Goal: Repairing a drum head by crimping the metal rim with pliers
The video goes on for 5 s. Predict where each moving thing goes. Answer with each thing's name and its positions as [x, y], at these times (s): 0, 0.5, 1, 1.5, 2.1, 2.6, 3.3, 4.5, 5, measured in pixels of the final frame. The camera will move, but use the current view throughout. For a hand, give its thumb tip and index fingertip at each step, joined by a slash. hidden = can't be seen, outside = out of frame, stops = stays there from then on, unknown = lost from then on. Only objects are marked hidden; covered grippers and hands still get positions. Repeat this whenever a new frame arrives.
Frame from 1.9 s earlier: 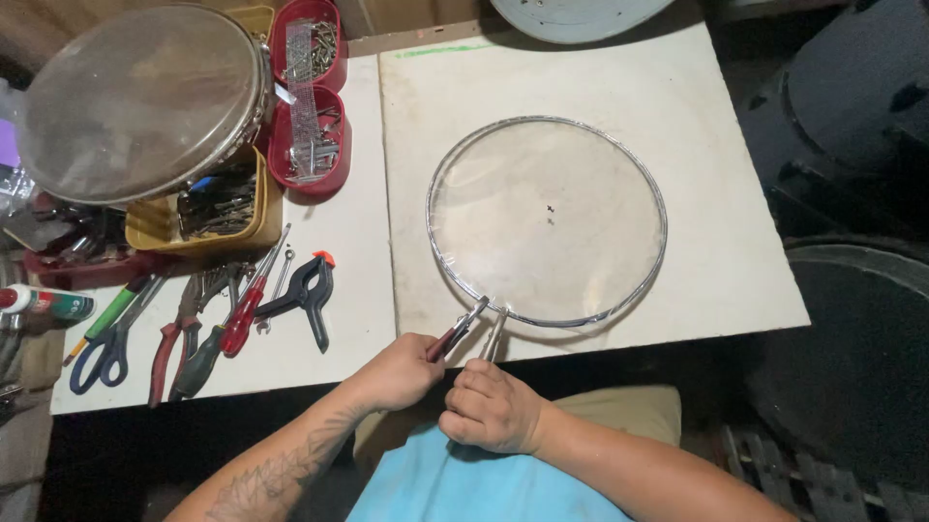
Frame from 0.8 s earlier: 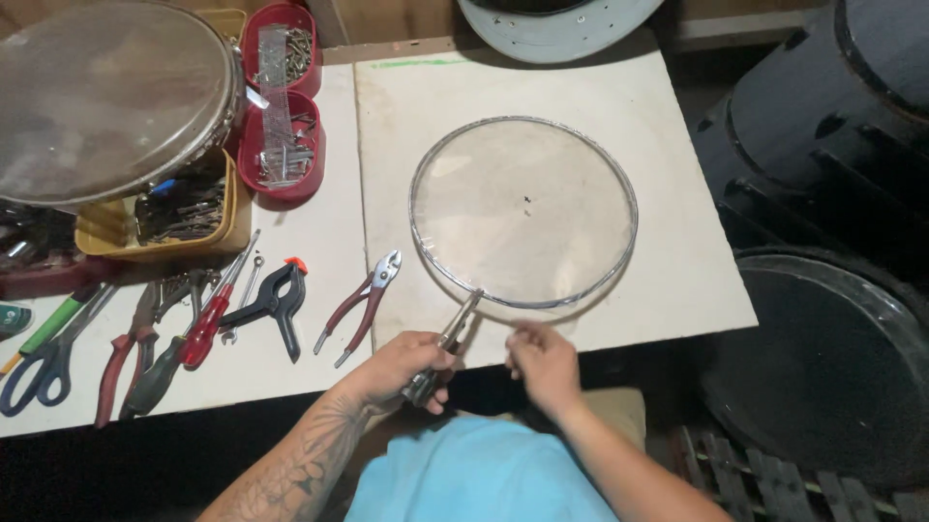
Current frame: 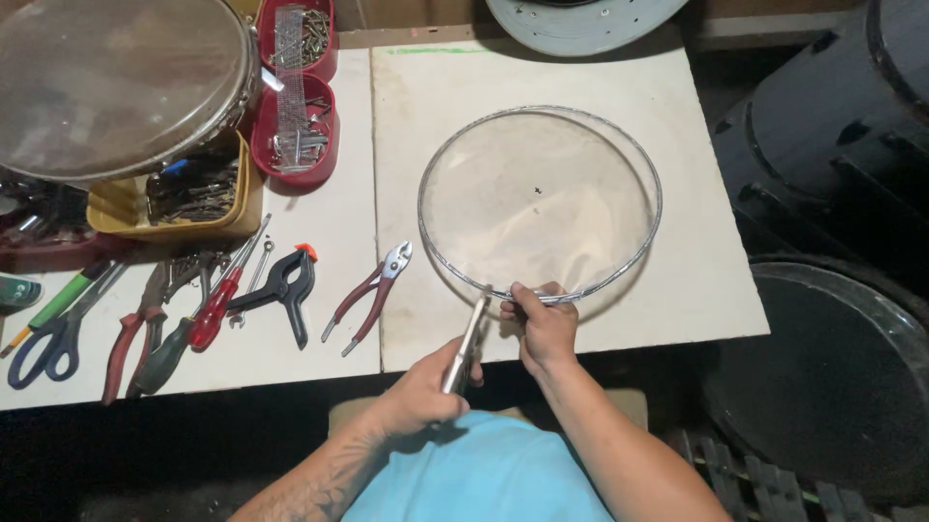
silver locking pliers: [464, 349] [481, 350] [481, 347] [483, 350] [478, 352] [470, 365] [473, 366] stops
left hand: [458, 409]/[482, 362] [471, 407]/[498, 356] [471, 404]/[495, 359] [481, 402]/[492, 376] [468, 400]/[479, 389] [466, 413]/[481, 381] [461, 418]/[487, 381] [471, 409]/[491, 390] [473, 414]/[492, 387]
right hand: [515, 285]/[530, 298] [518, 277]/[538, 298] [516, 280]/[530, 294] [515, 285]/[532, 299] [520, 302]/[521, 300] [513, 314]/[518, 330] stops

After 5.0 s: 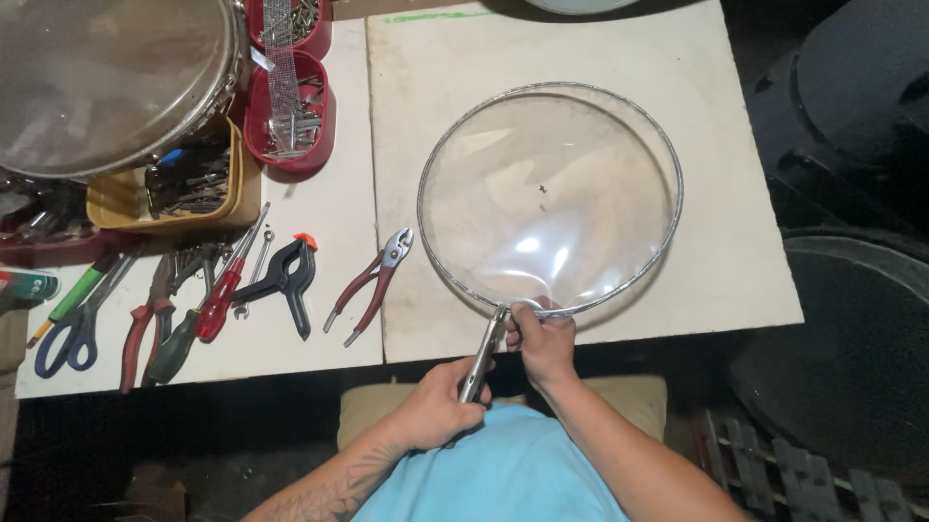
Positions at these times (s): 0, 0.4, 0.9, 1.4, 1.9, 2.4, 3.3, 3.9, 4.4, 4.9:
clear drum head with thin metal rim: [550, 199] [548, 200] [549, 200] [544, 128] [598, 127] [563, 177] [555, 203] [553, 205] [551, 205] [546, 190]
silver locking pliers: [482, 358] [483, 358] [486, 356] [463, 352] [468, 353] [482, 354] [489, 357] [490, 358] [490, 357] [486, 338]
left hand: [473, 410]/[495, 381] [479, 407]/[495, 384] [483, 400]/[494, 383] [451, 392]/[465, 373] [459, 383]/[471, 330] [470, 399]/[479, 387] [486, 395]/[483, 393] [484, 401]/[487, 393] [482, 403]/[477, 395] [489, 368]/[485, 371]
right hand: [517, 303]/[519, 316] [518, 303]/[518, 316] [518, 302]/[520, 317] [598, 302]/[603, 285] [625, 326]/[634, 303] [534, 307]/[535, 306] [521, 299]/[523, 314] [521, 302]/[522, 313] [519, 302]/[519, 314] [523, 341]/[528, 337]

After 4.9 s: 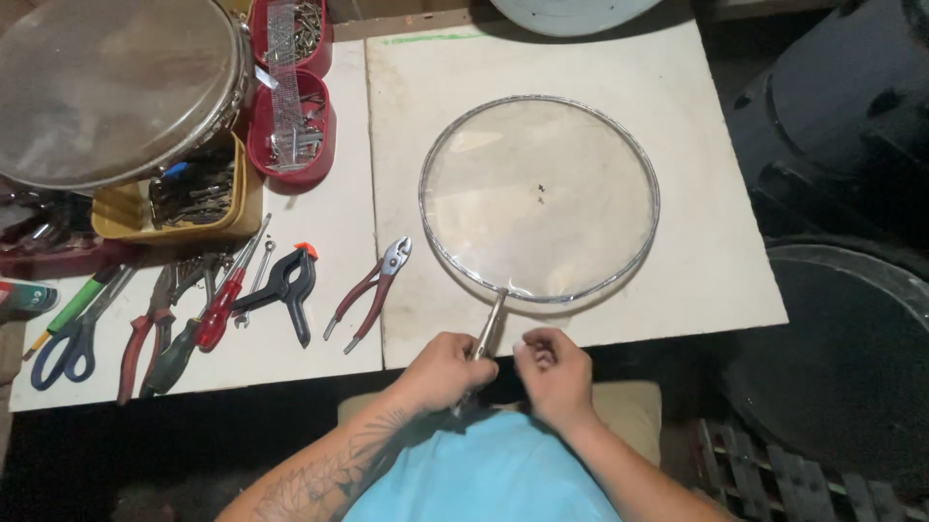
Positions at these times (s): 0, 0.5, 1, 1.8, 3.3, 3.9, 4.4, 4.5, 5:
slip-joint pliers with dark red handles: [374, 287] [374, 287] [387, 287] [438, 309] [449, 313] [456, 318] [466, 320] [466, 322] [427, 319]
left hand: [488, 370]/[485, 373] [480, 304]/[461, 343] [383, 309]/[373, 312] [425, 347]/[447, 336] [431, 352]/[436, 358] [440, 358]/[436, 361] [459, 361]/[455, 363] [464, 360]/[438, 363] [420, 360]/[430, 355]
right hand: [520, 345]/[525, 341] [455, 404]/[454, 403] [441, 403]/[459, 427] [432, 406]/[446, 427] [424, 410]/[426, 418] [423, 409]/[430, 414] [424, 401]/[434, 416] [422, 409]/[432, 417] [426, 411]/[444, 429]

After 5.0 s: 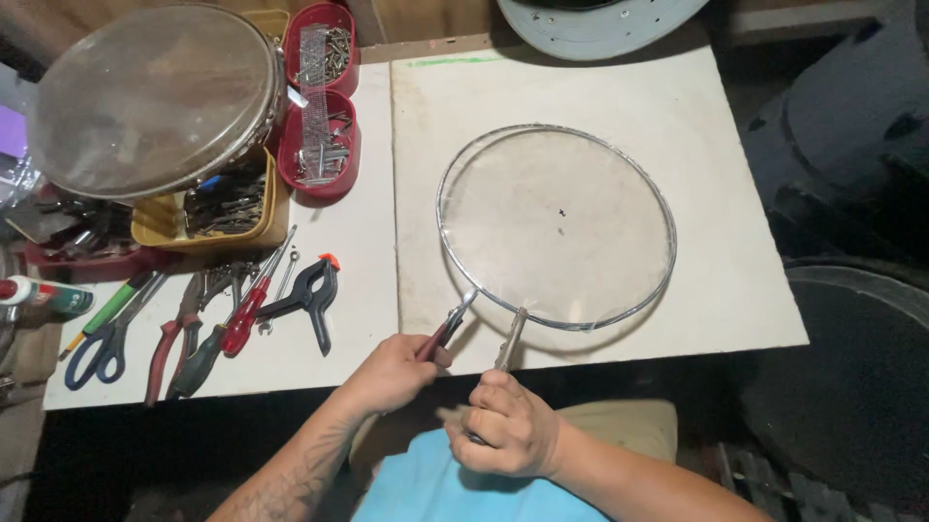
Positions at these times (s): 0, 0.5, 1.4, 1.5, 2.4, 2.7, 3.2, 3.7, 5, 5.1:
slip-joint pliers with dark red handles: [446, 329] [450, 330] [455, 332] [456, 334] [465, 342] [471, 341] [478, 344] [468, 340] [396, 301] [396, 301]
silver locking pliers: [505, 355] [503, 358] [501, 358] [500, 358] [500, 359] [501, 359] [502, 357] [502, 358] [459, 351] [456, 349]
left hand: [438, 370]/[447, 365] [434, 370]/[444, 372] [441, 370]/[424, 366] [440, 367]/[421, 361] [443, 383]/[438, 385] [449, 379]/[438, 382] [462, 387]/[448, 385] [459, 375]/[443, 379] [459, 366]/[453, 383] [459, 363]/[457, 374]
right hand: [445, 418]/[463, 437] [445, 420]/[466, 442] [445, 416]/[467, 439] [444, 416]/[467, 437] [446, 416]/[463, 439] [443, 418]/[459, 438] [444, 418]/[457, 436] [443, 416]/[465, 437] [505, 384]/[509, 386] [532, 361]/[531, 359]

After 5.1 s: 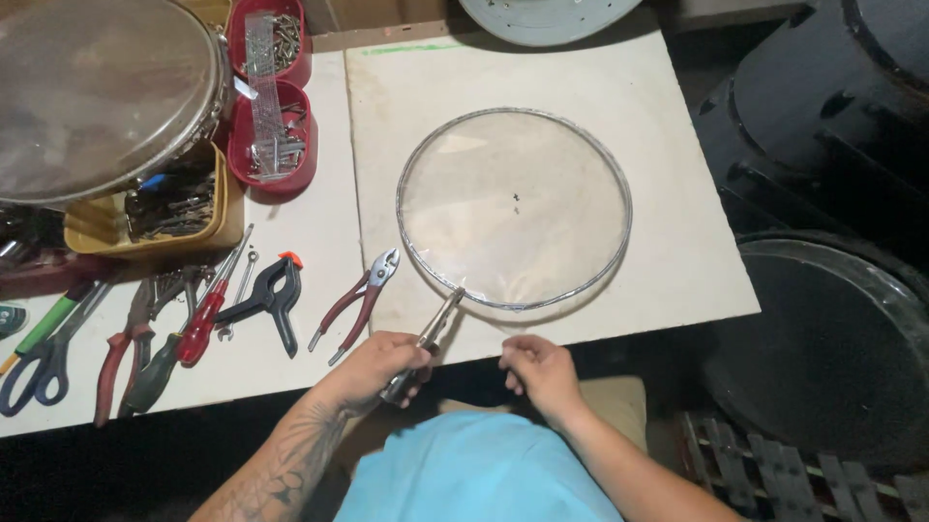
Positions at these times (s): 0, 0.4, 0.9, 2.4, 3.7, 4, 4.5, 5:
clear drum head with thin metal rim: [514, 207] [537, 211] [539, 211] [550, 216] [545, 209] [543, 206] [536, 204] [532, 201]
silver locking pliers: [427, 342] [429, 339] [428, 341] [439, 347] [467, 360] [427, 326] [400, 300] [400, 300]
left hand: [431, 356]/[429, 367] [430, 349]/[426, 364] [434, 350]/[430, 369] [444, 357]/[440, 369] [468, 414]/[480, 367] [436, 376]/[399, 312] [521, 307]/[508, 293] [505, 293]/[497, 292]
right hand: [504, 349]/[503, 347] [509, 317]/[515, 309] [512, 317]/[515, 316] [498, 309]/[513, 317] [532, 285]/[547, 305] [532, 281]/[544, 298] [551, 272]/[538, 293] [520, 297]/[524, 297]

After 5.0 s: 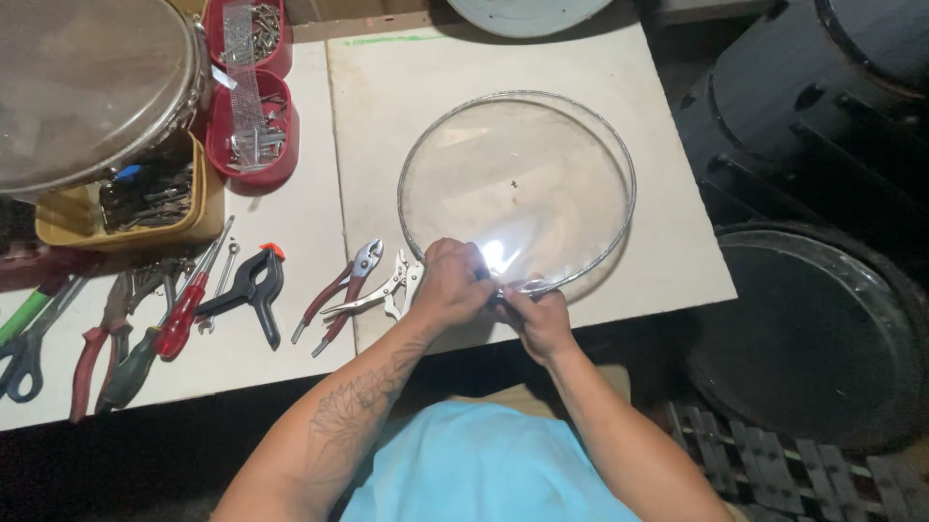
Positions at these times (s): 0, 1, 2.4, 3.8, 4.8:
silver locking pliers: [385, 290] [385, 290] [403, 295] [486, 334] [493, 335]
left hand: [490, 283]/[483, 283] [491, 281]/[481, 278] [429, 360]/[401, 293] [486, 387]/[501, 343] [497, 388]/[506, 341]
right hand: [505, 288]/[510, 288] [492, 284]/[505, 286] [503, 272]/[503, 284] stops

